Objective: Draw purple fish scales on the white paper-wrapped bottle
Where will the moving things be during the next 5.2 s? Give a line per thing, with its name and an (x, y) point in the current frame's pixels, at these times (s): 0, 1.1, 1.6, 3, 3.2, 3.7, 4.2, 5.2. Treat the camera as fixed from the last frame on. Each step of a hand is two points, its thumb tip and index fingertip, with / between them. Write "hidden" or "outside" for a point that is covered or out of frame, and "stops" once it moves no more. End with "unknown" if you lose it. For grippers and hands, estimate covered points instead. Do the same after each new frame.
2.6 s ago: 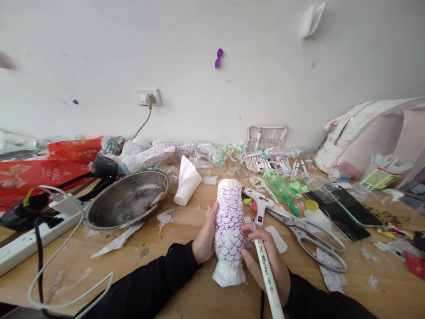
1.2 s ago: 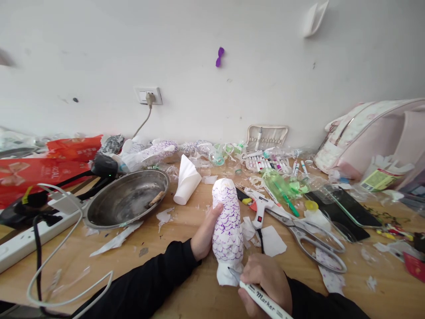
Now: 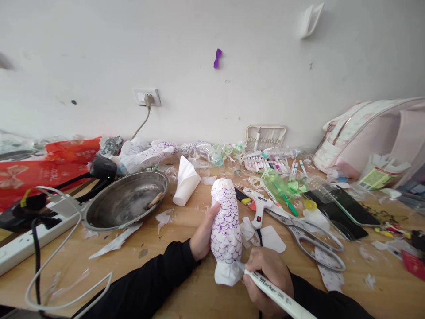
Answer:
white marker with purple bands: (282, 300) (272, 301) (284, 298) (288, 302) (284, 301) (295, 301) (304, 298) (294, 300)
left hand: (220, 204)/(230, 206) (220, 204)/(235, 210) (221, 204)/(236, 210) (227, 209)/(229, 203) (226, 208)/(228, 202) (226, 207)/(237, 209) (225, 208)/(240, 212) (227, 209)/(237, 208)
right hand: (251, 272)/(250, 280) (241, 270)/(239, 271) (245, 266)/(244, 270) (247, 266)/(242, 264) (245, 264)/(241, 263) (250, 264)/(246, 267) (253, 258)/(251, 263) (248, 262)/(245, 262)

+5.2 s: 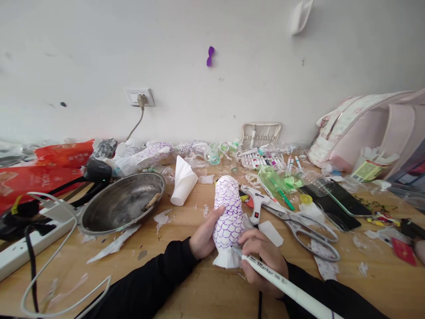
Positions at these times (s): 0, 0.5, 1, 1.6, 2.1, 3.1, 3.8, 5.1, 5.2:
paper-wrapped bottle with purple scales: (228, 221) (228, 222) (227, 222) (227, 218) (227, 219) (227, 219) (234, 224) (237, 231) (237, 233)
white marker with purple bands: (291, 290) (294, 290) (300, 288) (294, 289) (291, 291) (308, 284) (281, 286) (295, 265) (289, 269)
left hand: (225, 207)/(235, 205) (224, 206)/(238, 209) (222, 205)/(237, 211) (220, 203)/(235, 206) (224, 206)/(236, 207) (223, 205)/(237, 208) (229, 208)/(246, 213) (227, 215)/(247, 221) (226, 219)/(247, 225)
right hand: (247, 257)/(244, 257) (248, 258)/(246, 260) (252, 256)/(251, 258) (248, 257)/(246, 255) (245, 257)/(243, 255) (253, 250)/(251, 251) (248, 262)/(244, 259) (263, 233)/(261, 228) (260, 238)/(256, 229)

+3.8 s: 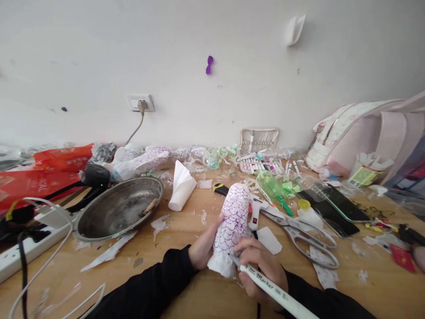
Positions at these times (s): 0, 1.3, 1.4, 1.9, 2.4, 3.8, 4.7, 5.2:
paper-wrapped bottle with purple scales: (232, 229) (235, 237) (235, 239) (238, 257) (236, 259) (229, 262) (233, 276) (237, 275)
white marker with purple bands: (279, 295) (292, 273) (286, 277) (265, 296) (258, 315) (259, 311) (329, 180) (292, 182)
left hand: (227, 213)/(244, 219) (225, 221)/(245, 227) (223, 224)/(245, 231) (228, 229)/(238, 223) (235, 237)/(238, 222) (218, 213)/(250, 234) (222, 236)/(250, 238) (227, 254)/(250, 246)
right hand: (246, 270)/(241, 266) (260, 239)/(259, 234) (257, 244)/(253, 235) (238, 298)/(231, 274) outside/(228, 305) outside/(230, 299) (258, 192)/(262, 205) (238, 207)/(252, 226)

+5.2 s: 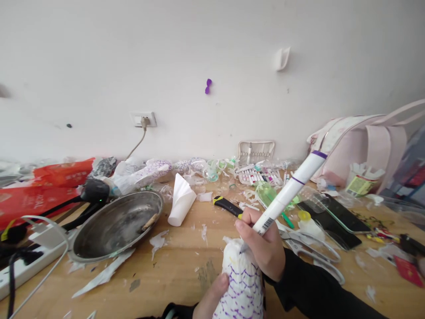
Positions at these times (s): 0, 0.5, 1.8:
white marker with purple bands: (287, 195) (294, 206) (294, 202)
left hand: (228, 271)/(251, 262) (226, 278)/(244, 265) (222, 294)/(232, 277)
right hand: (237, 221)/(252, 239) (239, 230)/(254, 246) (238, 226)/(253, 243)

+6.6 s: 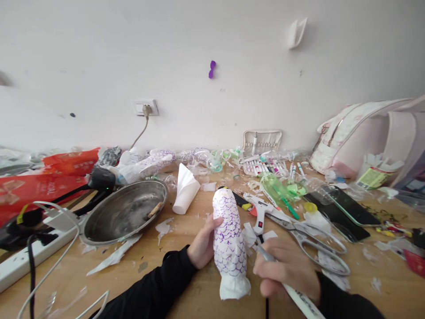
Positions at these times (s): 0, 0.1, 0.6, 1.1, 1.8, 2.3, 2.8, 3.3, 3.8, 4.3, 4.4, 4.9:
paper-wrapped bottle with purple scales: (229, 242) (230, 243) (230, 243) (230, 243) (230, 241) (231, 240) (231, 240) (231, 238) (230, 230) (244, 210) stops
white marker with purple bands: (296, 294) (295, 290) (270, 287) (270, 290) (264, 304) (270, 295) (275, 292) (276, 276) (278, 276) (271, 273) (270, 273) (267, 273)
left hand: (223, 218)/(230, 213) (224, 218)/(230, 214) (224, 219)/(231, 215) (225, 219)/(231, 212) (225, 217)/(228, 210) (232, 231)/(230, 208) (231, 230)/(231, 208) (223, 231)/(236, 218) (222, 221)/(220, 204) (233, 236)/(231, 237) stops
right hand: (263, 298)/(261, 278) (267, 267)/(261, 267) (247, 268)/(250, 268) (247, 271)/(248, 270) (239, 290)/(240, 287) (246, 274)/(245, 274) (250, 268)/(249, 267) (249, 252)/(254, 233) (243, 253)/(250, 235) (248, 241)/(267, 229) stops

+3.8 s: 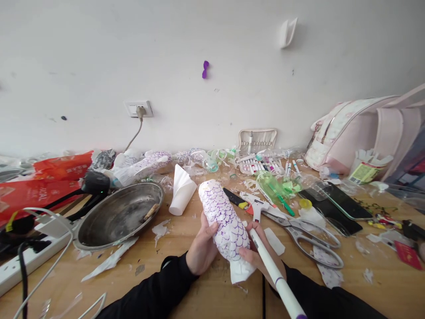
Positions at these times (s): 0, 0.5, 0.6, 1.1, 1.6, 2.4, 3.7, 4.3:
paper-wrapped bottle with purple scales: (226, 229) (239, 209) (239, 208) (237, 209) (237, 209) (235, 211) (236, 211) (232, 216)
white marker with purple bands: (274, 272) (267, 270) (265, 269) (263, 270) (263, 267) (264, 267) (263, 261) (260, 266)
left hand: (217, 221)/(216, 204) (229, 235)/(227, 236) (232, 237)/(230, 237) (231, 234)/(228, 239) (227, 227)/(224, 231) (227, 226)/(227, 218) (225, 226)/(226, 210) (222, 221)/(228, 209)
right hand: (240, 251)/(246, 233) (244, 239)/(262, 227) (244, 240)/(262, 229) (243, 241)/(261, 229) (243, 238)/(261, 227) (242, 238)/(257, 227) (243, 234)/(257, 226) (239, 240)/(253, 229)

